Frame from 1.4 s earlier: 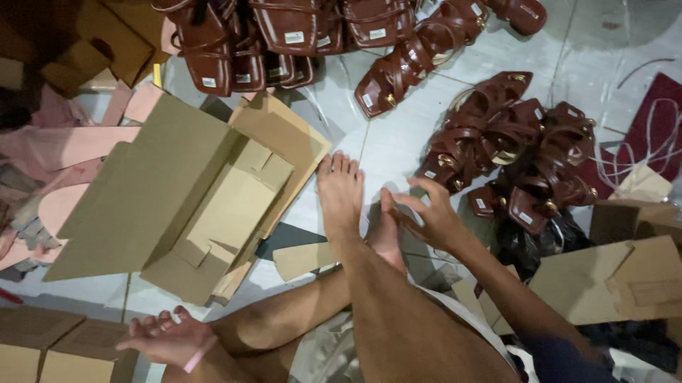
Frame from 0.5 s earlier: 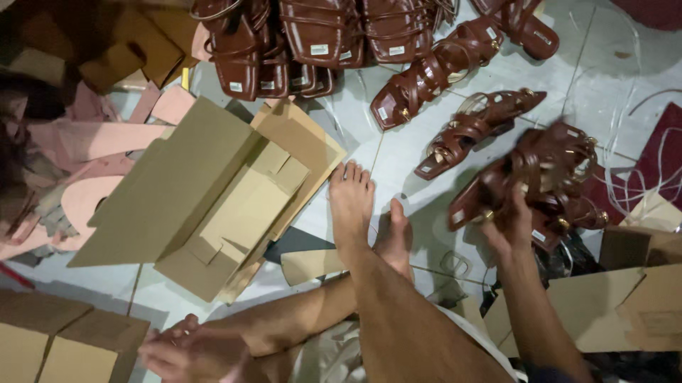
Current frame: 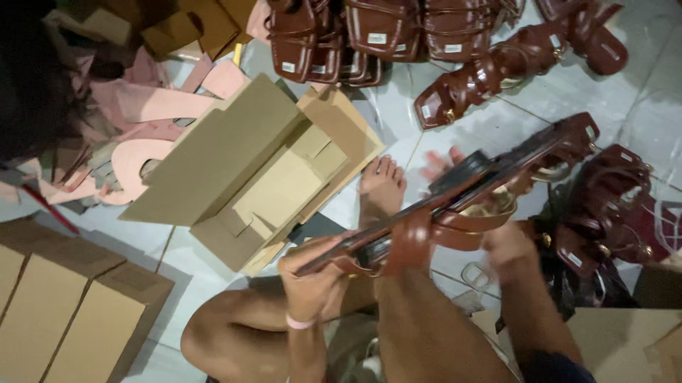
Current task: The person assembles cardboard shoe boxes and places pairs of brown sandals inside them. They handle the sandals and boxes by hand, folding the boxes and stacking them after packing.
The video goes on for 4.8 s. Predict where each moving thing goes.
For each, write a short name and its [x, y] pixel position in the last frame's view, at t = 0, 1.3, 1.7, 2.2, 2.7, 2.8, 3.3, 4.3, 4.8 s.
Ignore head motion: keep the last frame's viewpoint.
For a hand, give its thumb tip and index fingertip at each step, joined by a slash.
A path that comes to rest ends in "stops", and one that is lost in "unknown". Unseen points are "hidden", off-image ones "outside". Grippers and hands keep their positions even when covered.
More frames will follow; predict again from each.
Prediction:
brown strappy sandal: [386, 236] [366, 255] [364, 259] [343, 231] [341, 239] [355, 237] [341, 229] [231, 179] [231, 179]
brown strappy sandal: [496, 183] [476, 203] [475, 204] [437, 196] [429, 181] [433, 175] [435, 177] [373, 215] [258, 187]
left hand: [356, 260]/[346, 234] [328, 298]/[320, 272] [323, 304]/[313, 272] [273, 251]/[297, 227] [278, 246]/[301, 226] [278, 248]/[301, 228] [283, 247]/[296, 225] [300, 264]/[317, 232] [240, 238]/[212, 224]
right hand: [454, 229]/[447, 167] [511, 192]/[510, 173] [510, 193]/[504, 175] [478, 190]/[456, 153] [503, 165]/[461, 157] [508, 155]/[468, 156] [493, 154]/[469, 134] [431, 162]/[423, 138] [316, 153]/[292, 148]

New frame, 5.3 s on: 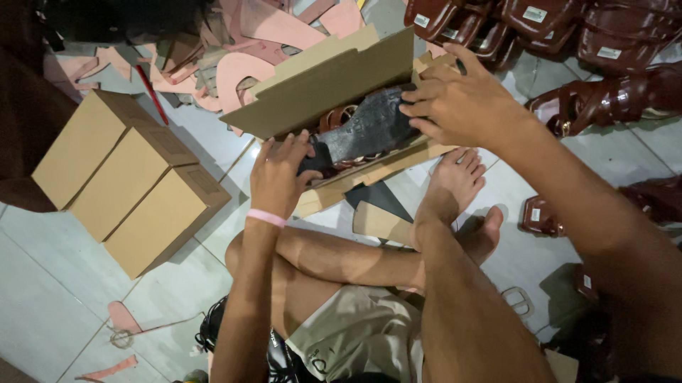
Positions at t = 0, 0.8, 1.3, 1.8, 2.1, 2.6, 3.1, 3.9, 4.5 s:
brown strappy sandal: [364, 133] [351, 137] [355, 130] [338, 145] [338, 145] hidden hidden hidden hidden
cardboard shoe box: [341, 122] [341, 122] [344, 114] [341, 115] [352, 128] [353, 134] [348, 131] stops
left hand: [316, 175]/[310, 148] [301, 187]/[298, 147] [317, 180]/[296, 139] [320, 175]/[299, 141] [317, 180]/[290, 147] [303, 182]/[265, 157] [323, 180]/[325, 162] [316, 184]/[317, 171] [321, 185]/[323, 173]
right hand: [417, 125]/[408, 108] [412, 131]/[386, 98] [406, 129]/[396, 98] [348, 128]/[334, 85] [280, 103]/[245, 63] [373, 169]/[324, 156] [398, 145]/[341, 148] [396, 153]/[340, 149] [376, 158]/[340, 146]

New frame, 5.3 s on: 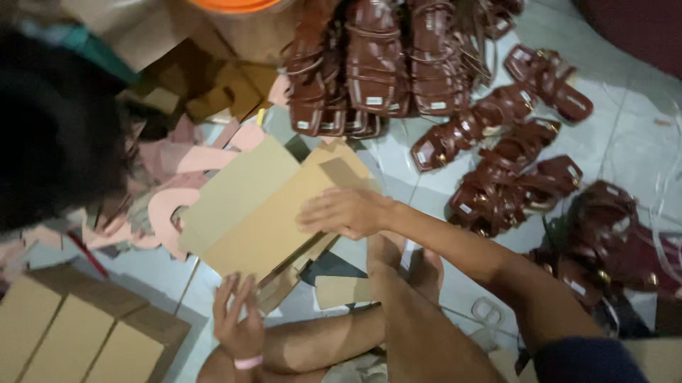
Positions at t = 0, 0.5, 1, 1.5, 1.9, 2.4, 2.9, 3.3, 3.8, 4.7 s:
cardboard shoe box: [282, 221] [281, 227] [293, 235] [296, 226] [206, 322] outside outside outside outside outside
flat cardboard box blank: [346, 170] [346, 170] [346, 170] [346, 170] [346, 170] [346, 170] [346, 170] [346, 170] [298, 202] [275, 213]
left hand: [252, 289]/[248, 277] [239, 297]/[231, 290] [266, 280]/[270, 261] [297, 258]/[272, 219] [244, 343]/[179, 298] outside outside outside/[138, 371] [269, 273]/[266, 250] [252, 326]/[238, 328]
right hand: [330, 221]/[303, 222] [333, 218]/[319, 208] [313, 238]/[291, 236] [317, 244]/[300, 241] [357, 224]/[352, 208] [359, 220]/[356, 210] [358, 220]/[355, 210] [340, 230]/[335, 220] [266, 271]/[237, 247] [320, 246]/[304, 257]

